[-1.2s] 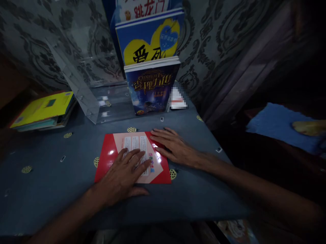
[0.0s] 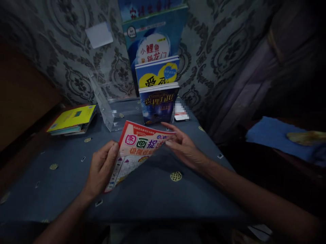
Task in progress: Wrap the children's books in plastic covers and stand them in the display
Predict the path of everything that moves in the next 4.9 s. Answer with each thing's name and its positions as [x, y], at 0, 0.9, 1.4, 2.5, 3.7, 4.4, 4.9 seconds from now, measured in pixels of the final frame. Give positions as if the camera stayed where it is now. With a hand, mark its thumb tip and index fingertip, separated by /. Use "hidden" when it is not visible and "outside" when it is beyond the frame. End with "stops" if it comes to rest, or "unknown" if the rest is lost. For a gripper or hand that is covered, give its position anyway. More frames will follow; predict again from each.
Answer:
red-bordered children's picture book: [137, 150] [139, 159] [139, 161] [141, 162] [140, 160] [139, 161] [141, 164]
left hand: [121, 143]/[115, 160] [121, 148]/[118, 154] [122, 147]/[125, 144] [125, 147]/[126, 142] [133, 152]/[138, 146] [127, 145]/[130, 138] [127, 145]/[129, 139]
right hand: [164, 142]/[158, 124] [146, 154]/[150, 147] [131, 146]/[125, 139] [151, 134]/[145, 129] [149, 142]/[143, 133] [135, 218]/[123, 192] [145, 160]/[141, 146]

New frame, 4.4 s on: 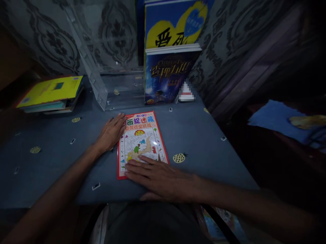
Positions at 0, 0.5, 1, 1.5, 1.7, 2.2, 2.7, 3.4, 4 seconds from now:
left hand: [125, 126]/[128, 119] [125, 126]/[127, 119] [145, 125]/[151, 116] [148, 121]/[154, 113] [142, 120]/[146, 114] [124, 120]/[121, 115] [124, 115]/[118, 112] [142, 120]/[147, 117] [147, 121]/[151, 119]
right hand: [138, 200]/[124, 176] [147, 142]/[142, 127] [150, 126]/[149, 111] [150, 126]/[150, 110] [151, 127]/[151, 112] [153, 130]/[152, 118] [155, 129]/[149, 120] [155, 125]/[149, 118] [155, 138]/[148, 129]

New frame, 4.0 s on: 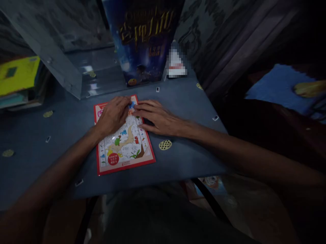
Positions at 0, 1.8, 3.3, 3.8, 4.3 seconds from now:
red-bordered children's picture book: [122, 134] [116, 138] [105, 138] [106, 137] [129, 138]
left hand: [128, 108]/[133, 104] [130, 114]/[137, 111] [115, 121]/[120, 119] [112, 115]/[114, 108] [106, 115]/[105, 117]
right hand: [138, 126]/[131, 116] [136, 167]/[125, 154] [144, 126]/[140, 133] [140, 141]/[137, 133] [131, 115]/[125, 108]

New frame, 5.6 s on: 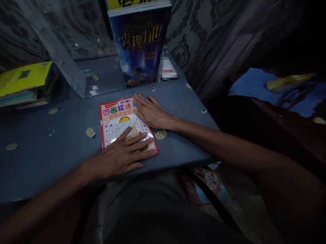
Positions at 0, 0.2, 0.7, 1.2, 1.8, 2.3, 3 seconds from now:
red-bordered children's picture book: [127, 128] [126, 130] [126, 130] [127, 129] [125, 135] [125, 122] [61, 57]
left hand: [143, 165]/[156, 152] [142, 165]/[154, 152] [137, 153]/[142, 152] [132, 145]/[140, 142] [110, 125]/[105, 113] [103, 106]/[109, 108] outside/[38, 41]
right hand: [135, 111]/[132, 100] [134, 113]/[131, 103] [128, 124]/[125, 108] [136, 130]/[130, 117] [139, 146]/[132, 125] [140, 124]/[137, 110] [88, 36]/[83, 39]

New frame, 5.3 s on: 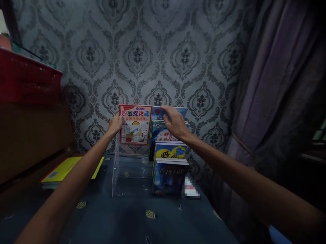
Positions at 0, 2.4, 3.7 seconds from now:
yellow book with red edge: [70, 169] [70, 186] outside
left hand: [125, 114]/[125, 116] [71, 209]/[80, 197] outside

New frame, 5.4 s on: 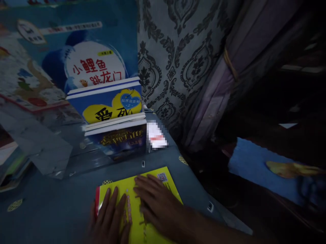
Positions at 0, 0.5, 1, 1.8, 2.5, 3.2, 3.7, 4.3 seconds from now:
yellow book with red edge: [139, 210] [149, 220] [138, 241] [141, 235] [144, 237] [146, 236] [145, 234] [142, 235]
left hand: [120, 217]/[126, 198] [132, 210]/[138, 189] [131, 196]/[135, 186] [122, 199]/[125, 194] [108, 215]/[113, 200] [107, 211]/[112, 195] [115, 202]/[119, 185] [146, 191]/[149, 174]
right hand: [140, 206]/[130, 191] [154, 198]/[152, 179] outside/[162, 234] outside/[160, 226] [110, 205]/[98, 189] [138, 190]/[138, 167] [151, 172]/[142, 162] [150, 170]/[141, 163]

